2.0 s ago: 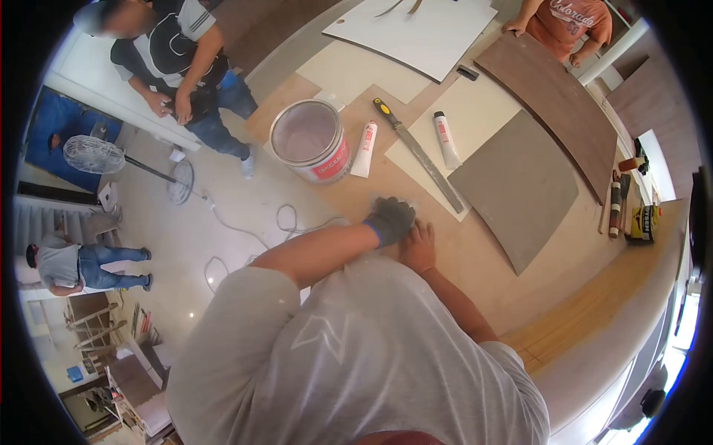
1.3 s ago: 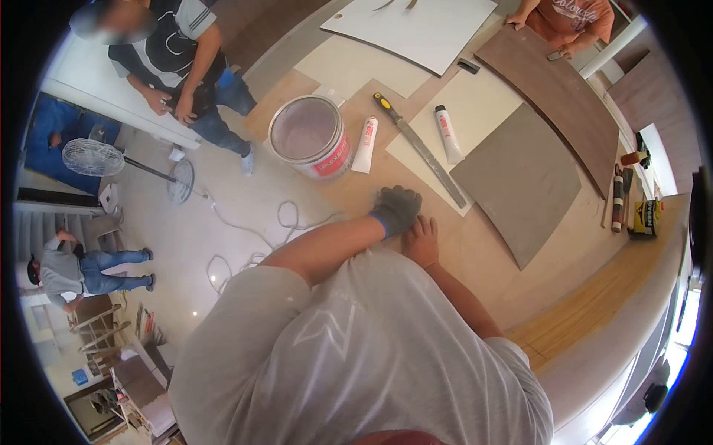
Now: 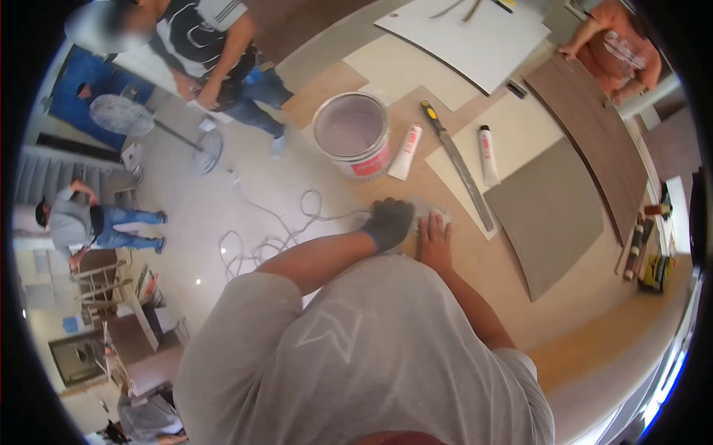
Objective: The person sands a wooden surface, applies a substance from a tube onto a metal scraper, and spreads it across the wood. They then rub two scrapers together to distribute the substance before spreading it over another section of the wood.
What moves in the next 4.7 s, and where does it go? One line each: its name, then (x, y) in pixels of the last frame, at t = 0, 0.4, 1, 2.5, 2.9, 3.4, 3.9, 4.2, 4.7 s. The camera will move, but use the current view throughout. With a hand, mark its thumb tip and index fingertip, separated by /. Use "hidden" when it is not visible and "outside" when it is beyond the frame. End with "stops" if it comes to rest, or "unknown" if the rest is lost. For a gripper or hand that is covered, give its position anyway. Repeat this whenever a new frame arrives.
left hand: (406, 219)/(408, 212) (408, 216)/(407, 210) (410, 226)/(409, 221) (411, 225)/(410, 219) (408, 215)/(407, 208) (408, 206)/(408, 199) (400, 223)/(399, 220) (398, 236)/(403, 229) (406, 243)/(409, 235)
right hand: (412, 245)/(424, 219) (420, 239)/(425, 218) (418, 239)/(425, 218) (422, 234)/(425, 218) (421, 235)/(424, 219) (421, 234)/(422, 221) (422, 239)/(425, 224) (425, 248)/(429, 231) (426, 245)/(429, 230)

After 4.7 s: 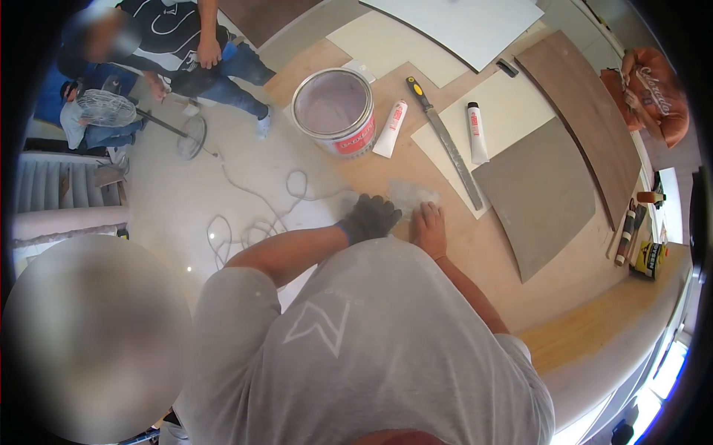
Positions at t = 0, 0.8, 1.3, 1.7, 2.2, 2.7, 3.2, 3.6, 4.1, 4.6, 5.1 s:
wide metal scraper blade: (412, 197) (419, 201) (411, 206) (404, 199) (409, 196) (416, 197) (411, 208) (420, 209) (407, 205) (398, 201) (407, 199)
wide metal scraper blade: hidden hidden hidden (313, 194) (248, 226) (238, 229) (241, 230) (247, 223) (275, 204) hidden hidden
left hand: (392, 222)/(395, 213) (404, 210)/(404, 205) (389, 195)/(387, 185) (313, 204)/(312, 202) (249, 234)/(248, 229) (238, 238)/(237, 234) (240, 237)/(240, 234) (246, 228)/(246, 226) (273, 215)/(282, 203) (325, 210)/(329, 201) (347, 205)/(348, 199)
right hand: (413, 224)/(416, 209) (419, 224)/(418, 213) (409, 229)/(422, 201) (409, 227)/(427, 190) (415, 220)/(434, 182) (419, 222)/(437, 193) (408, 228)/(437, 207) (424, 223)/(434, 220) (405, 208)/(396, 208) (372, 234)/(396, 202) (388, 236)/(403, 204)

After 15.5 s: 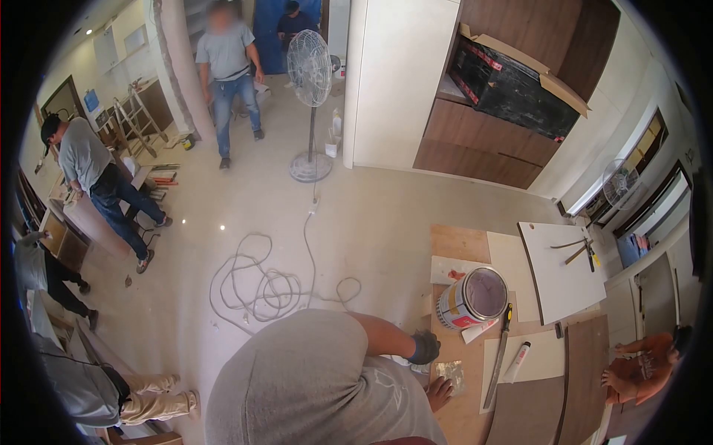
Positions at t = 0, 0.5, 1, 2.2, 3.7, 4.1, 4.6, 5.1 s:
wide metal scraper blade: hidden hidden hidden hidden (459, 349) (409, 332) (454, 347) (476, 353)
left hand: (424, 355)/(426, 352) (429, 356)/(430, 353) (431, 369)/(432, 366) (444, 378)/(450, 374) (454, 355)/(458, 348) (410, 331)/(409, 322) (453, 350)/(455, 343) (479, 347)/(480, 348)
right hand: (428, 387)/(444, 378) (428, 386)/(445, 377) (423, 388)/(437, 378) (431, 390)/(438, 383) (423, 389)/(442, 379) (428, 382)/(458, 367) (433, 383)/(461, 371) (445, 383)/(462, 376)

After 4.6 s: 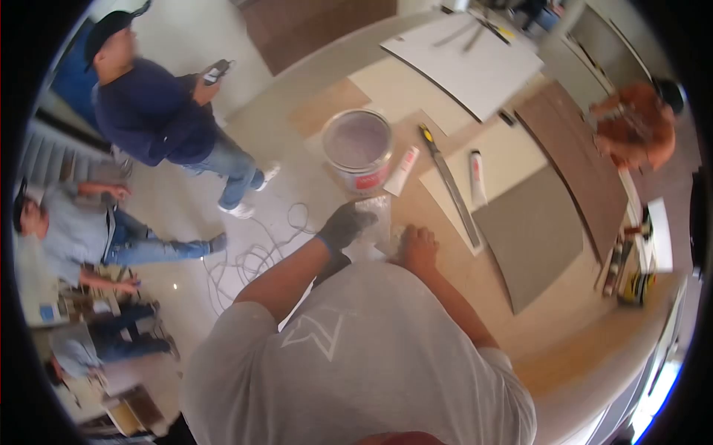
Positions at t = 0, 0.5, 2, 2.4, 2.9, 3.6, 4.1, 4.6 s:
wide metal scraper blade: (392, 241) (396, 244) (441, 226) (449, 220) (443, 207) (466, 216) (499, 194) (504, 210)
wide metal scraper blade: (374, 216) (400, 208) (430, 214) (424, 218) (427, 211) (437, 222) (465, 207) (479, 188)
left hand: (373, 220)/(374, 209) (397, 200)/(402, 198) (425, 220)/(433, 213) (423, 218)/(430, 209) (426, 232)/(436, 214) (432, 233)/(443, 218) (456, 214)/(471, 194) (474, 194)/(481, 181)
right hand: (392, 261)/(411, 230) (404, 252)/(418, 233) (420, 234)/(443, 214) (444, 236)/(457, 224) (429, 223)/(437, 207) (470, 222)/(459, 226) (504, 202)/(495, 198) (519, 208)/(503, 199)

